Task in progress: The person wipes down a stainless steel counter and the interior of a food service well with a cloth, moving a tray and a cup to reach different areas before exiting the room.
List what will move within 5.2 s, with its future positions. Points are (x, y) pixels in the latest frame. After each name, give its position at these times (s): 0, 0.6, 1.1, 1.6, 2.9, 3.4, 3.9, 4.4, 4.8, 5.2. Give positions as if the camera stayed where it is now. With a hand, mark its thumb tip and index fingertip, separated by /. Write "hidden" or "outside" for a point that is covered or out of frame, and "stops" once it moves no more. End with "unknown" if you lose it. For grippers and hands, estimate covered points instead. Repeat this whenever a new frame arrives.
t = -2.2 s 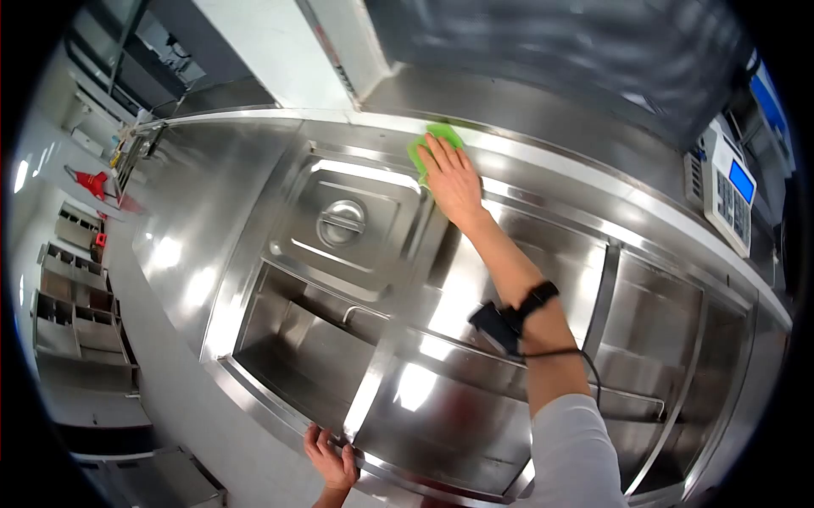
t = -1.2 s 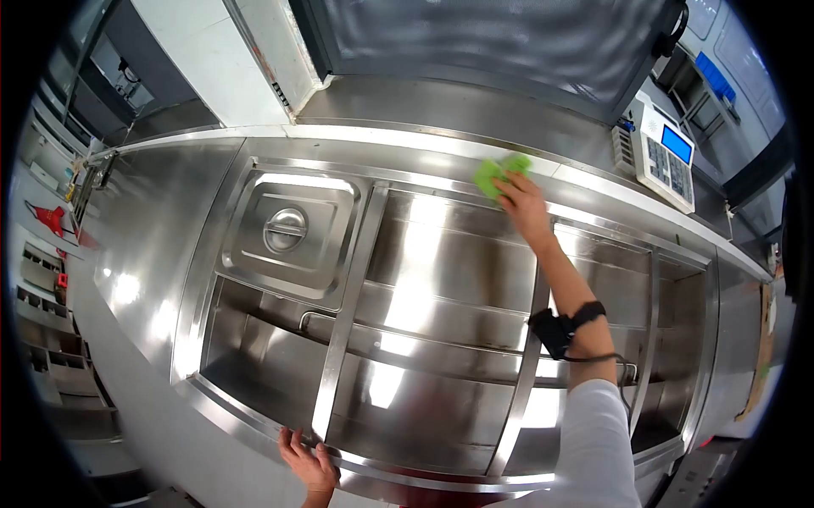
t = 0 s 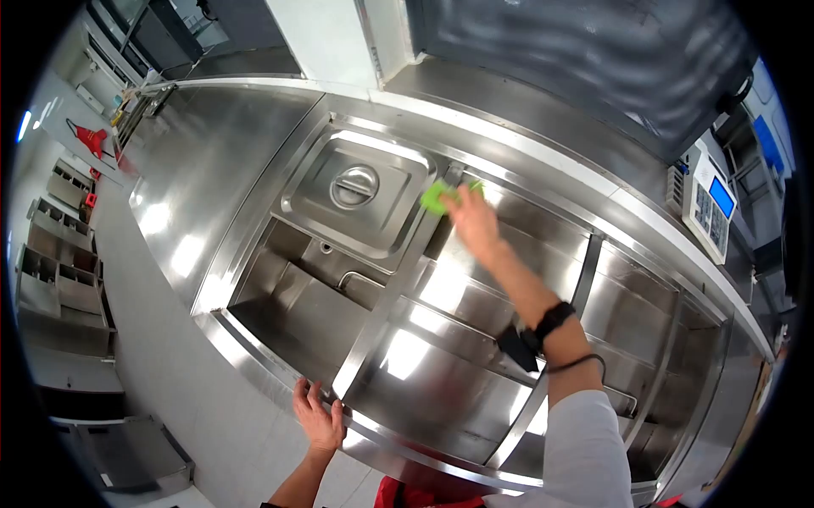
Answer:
green cleaning cloth: (445, 197) (381, 319) (379, 310) (384, 447) (704, 287) (725, 307) (729, 326) (724, 388) (733, 389) (713, 387)
left hand: (338, 402)/(317, 384) (329, 409)/(308, 390) (285, 440)/(272, 422) (334, 448)/(316, 424) (522, 463)/(510, 440) (528, 462)/(510, 439) (524, 462)/(507, 440) (507, 461)/(505, 443) (513, 461)/(502, 442) (504, 457)/(496, 440)
right hand: (453, 215)/(443, 201) (388, 342)/(377, 321) (393, 329)/(378, 311) (405, 448)/(386, 437) (698, 306)/(697, 294) (721, 321)/(725, 314) (726, 335)/(730, 333) (728, 383)/(726, 381) (731, 394)/(734, 390) (711, 394)/(717, 387)

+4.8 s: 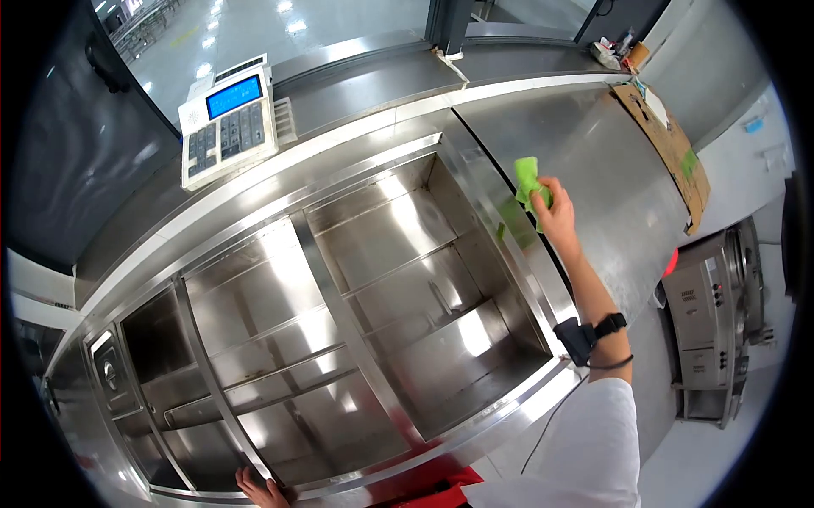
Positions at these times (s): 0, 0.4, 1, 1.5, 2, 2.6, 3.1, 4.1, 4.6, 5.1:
green cleaning cloth: (530, 188) (494, 216) (524, 219) (454, 154) (259, 214) (323, 180) (340, 173) (372, 168) (422, 127) (211, 219)
right hand: (533, 196)/(535, 185) (503, 223)/(502, 209) (533, 209)/(536, 192) (459, 152)/(461, 139) (282, 216)/(269, 211) (344, 185)/(339, 179) (358, 178)/(350, 173) (389, 178)/(378, 167) (423, 124)/(422, 114) (209, 228)/(203, 213)

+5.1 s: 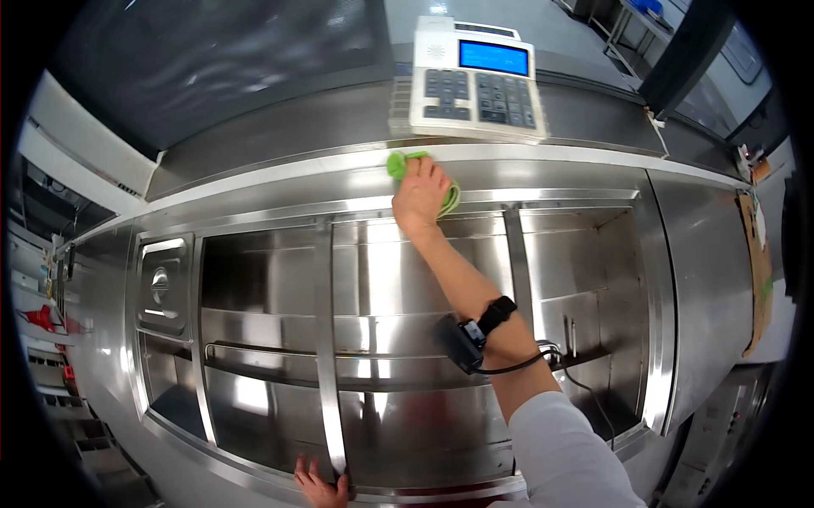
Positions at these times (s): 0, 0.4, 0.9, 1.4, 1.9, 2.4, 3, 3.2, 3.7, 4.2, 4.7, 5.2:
green cleaning cloth: (415, 175) (325, 189) (581, 170) (599, 107) (611, 175) (416, 179) (327, 287) (584, 378) (724, 331) (694, 275) (681, 451) (711, 382)
left hand: (344, 473)/(313, 457) (342, 473)/(312, 457) (340, 475)/(309, 459) (343, 470)/(317, 456) (347, 471)/(315, 455) (347, 483)/(316, 464) (337, 492)/(316, 470) (338, 492)/(315, 471) (507, 497)/(508, 485) (543, 489)/(513, 476) (540, 502)/(522, 497) (660, 470)/(652, 460)
right hand: (406, 184)/(407, 164) (339, 198)/(324, 189) (593, 177)/(593, 161) (609, 122)/(606, 109) (611, 181)/(612, 166) (422, 187)/(420, 161) (344, 300)/(331, 263) (589, 390)/(592, 347) (725, 334)/(731, 327) (698, 282)/(699, 270) (689, 442)/(686, 440) (710, 391)/(713, 384)

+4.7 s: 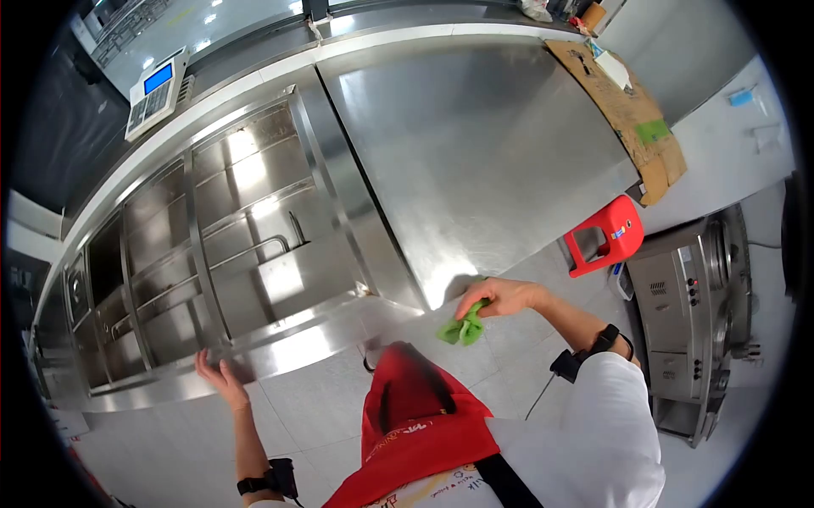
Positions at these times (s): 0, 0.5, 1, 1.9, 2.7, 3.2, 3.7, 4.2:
green cleaning cloth: (463, 326) (476, 216) (638, 159) (528, 169) (545, 71) (504, 77) (550, 50) (534, 37)
left hand: (221, 361)/(203, 351) (343, 339)/(315, 319) (424, 191)/(398, 193) (431, 190)/(404, 192) (435, 186)/(410, 182) (433, 190)/(407, 184) (429, 199)/(403, 190) (432, 201)/(401, 195)
right hand: (479, 312)/(459, 308) (495, 232)/(489, 219) (636, 171)/(635, 164) (535, 163)/(527, 158) (548, 82)/(545, 79) (519, 85)/(514, 78) (549, 53)/(550, 48) (531, 38)/(528, 35)

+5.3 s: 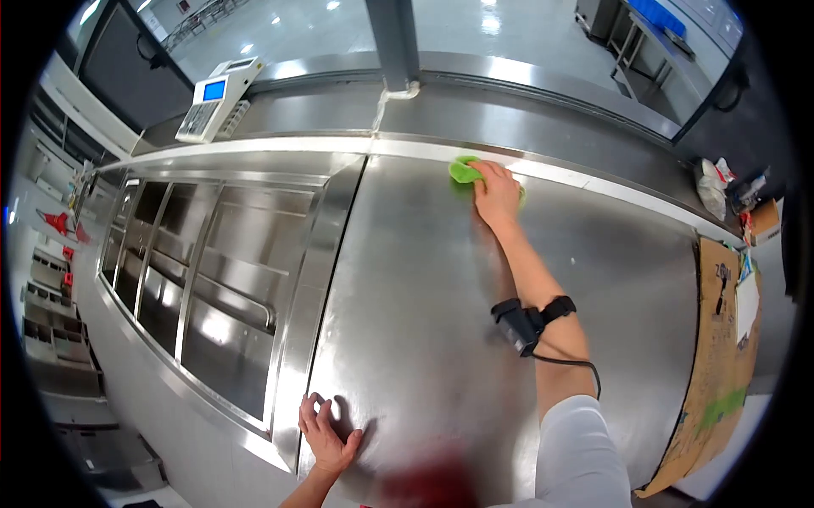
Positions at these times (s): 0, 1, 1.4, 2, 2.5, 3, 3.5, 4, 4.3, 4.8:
green cleaning cloth: (473, 174) (573, 235) (497, 372) (418, 389) (505, 339) (489, 476) outside (641, 385) (656, 319) (683, 352)
left hand: (361, 430)/(328, 403) (348, 434)/(317, 405) (351, 433)/(321, 405) (349, 432)/(317, 408) (332, 438)/(304, 418) outside outside (476, 495)/(465, 485) stops
right hand: (472, 186)/(468, 170) (579, 252)/(573, 236) (525, 360)/(511, 354) (447, 383)/(430, 383) (514, 362)/(511, 350) (487, 489)/(479, 482) outside (642, 394)/(645, 381) (650, 332)/(654, 317) (682, 367)/(684, 353)

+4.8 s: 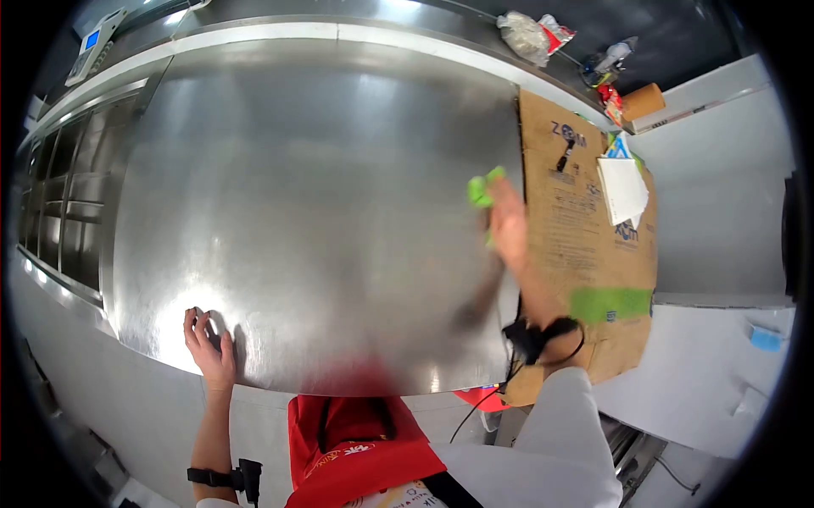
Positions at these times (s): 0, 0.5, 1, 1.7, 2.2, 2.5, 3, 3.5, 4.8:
green cleaning cloth: (486, 192) (423, 349) (425, 328) (433, 359) (485, 332) (444, 327) (129, 325) (79, 286) (76, 245)
left hand: (223, 333)/(206, 315) (223, 334)/(206, 315) (224, 335)/(205, 317) (223, 337)/(202, 318) (221, 345)/(199, 331) (236, 436)/(222, 424) (236, 504)/(243, 504) (77, 374)/(80, 372) (40, 257)/(38, 249)
right hand: (492, 213)/(488, 193) (442, 356)/(434, 337) (431, 347)/(432, 326) (429, 374)/(434, 356) (488, 344)/(495, 325) (449, 339)/(449, 319) (139, 334)/(125, 318) (77, 280)/(74, 270) (79, 250)/(75, 244)

